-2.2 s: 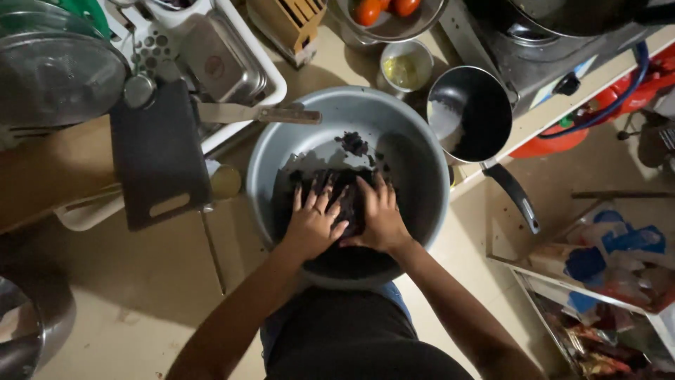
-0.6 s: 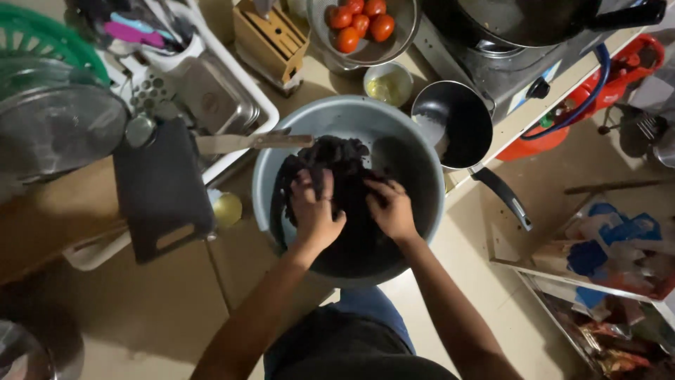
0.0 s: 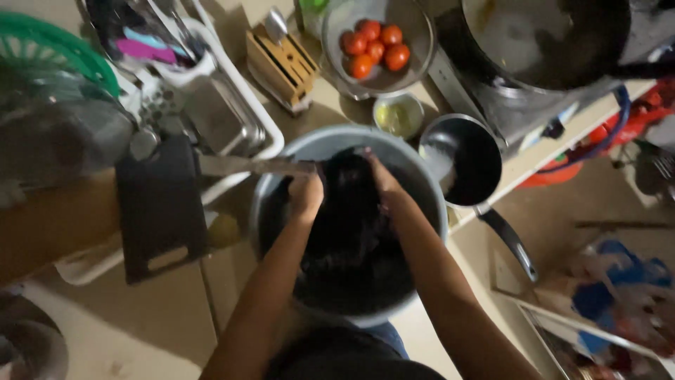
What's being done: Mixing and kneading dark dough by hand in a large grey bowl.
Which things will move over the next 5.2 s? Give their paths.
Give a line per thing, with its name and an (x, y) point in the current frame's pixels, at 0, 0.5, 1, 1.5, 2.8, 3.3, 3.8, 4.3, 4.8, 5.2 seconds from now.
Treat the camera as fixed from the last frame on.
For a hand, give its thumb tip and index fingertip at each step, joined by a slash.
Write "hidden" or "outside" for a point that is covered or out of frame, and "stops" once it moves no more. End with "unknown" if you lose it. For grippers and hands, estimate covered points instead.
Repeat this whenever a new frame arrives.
dark dough: (346, 216) (344, 238) (342, 222) (347, 223) (334, 221) (348, 226) (352, 217) (346, 235) (338, 234) (344, 246)
left hand: (314, 168)/(308, 173) (348, 262)/(336, 225) (346, 266)/(346, 224) (311, 185)/(310, 184) (369, 256)/(358, 223) (322, 205)/(312, 201) (335, 158)/(329, 155) (336, 176)/(339, 175) (363, 252)/(346, 215) (325, 225)/(309, 205)
right hand: (371, 150)/(350, 170) (348, 278)/(364, 230) (342, 263)/(346, 236) (404, 209)/(396, 206) (334, 276)/(328, 253) (386, 241)/(388, 231) (388, 161)/(372, 162) (343, 200)/(356, 186) (337, 271)/(337, 238) (336, 301)/(349, 289)

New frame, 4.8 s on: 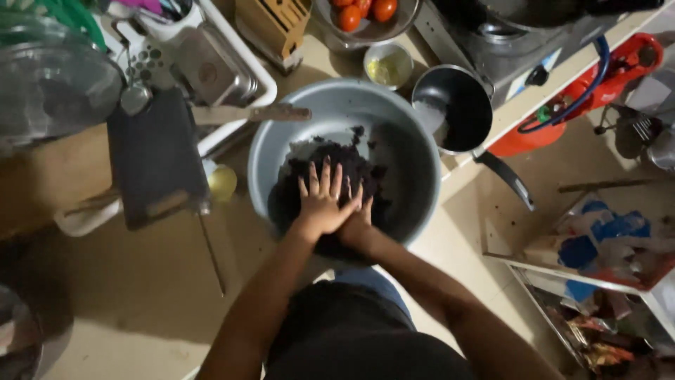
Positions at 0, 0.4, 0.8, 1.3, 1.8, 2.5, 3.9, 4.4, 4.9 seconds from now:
left hand: (357, 201)/(339, 166) (318, 176)/(301, 159) (351, 183)/(358, 165) (361, 147)/(353, 149) (363, 124)/(350, 126) (328, 230)/(302, 171) (324, 193)/(320, 168) (338, 162)/(339, 133) (337, 143)/(329, 144)
right hand: (332, 226)/(331, 195) (332, 243)/(345, 234) (357, 173)/(363, 165) (369, 151)/(367, 161) (366, 131)/(367, 145) (346, 221)/(374, 191) (338, 159)/(347, 158) (340, 170)/(344, 143) (342, 153)/(347, 153)

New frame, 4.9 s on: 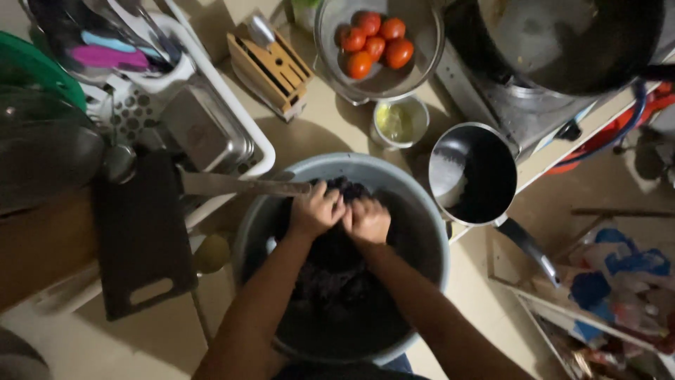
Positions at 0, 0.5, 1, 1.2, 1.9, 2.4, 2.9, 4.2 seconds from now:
dark dough: (337, 248) (335, 226) (330, 273) (329, 279) (328, 258) (331, 242) (323, 261) (319, 249)
left hand: (341, 199)/(332, 199) (341, 167)/(332, 170) (334, 234)/(326, 220) (329, 289)/(330, 241) (310, 280)/(338, 256) (328, 249)/(327, 244) (296, 285)/(322, 262) (284, 252)/(287, 242)
right hand: (346, 208)/(351, 206) (350, 173)/(356, 180) (343, 255)/(359, 229) (333, 302)/(361, 258) (358, 281)/(363, 265) (366, 263)/(365, 263) (316, 323)/(329, 259) (336, 283)/(316, 219)

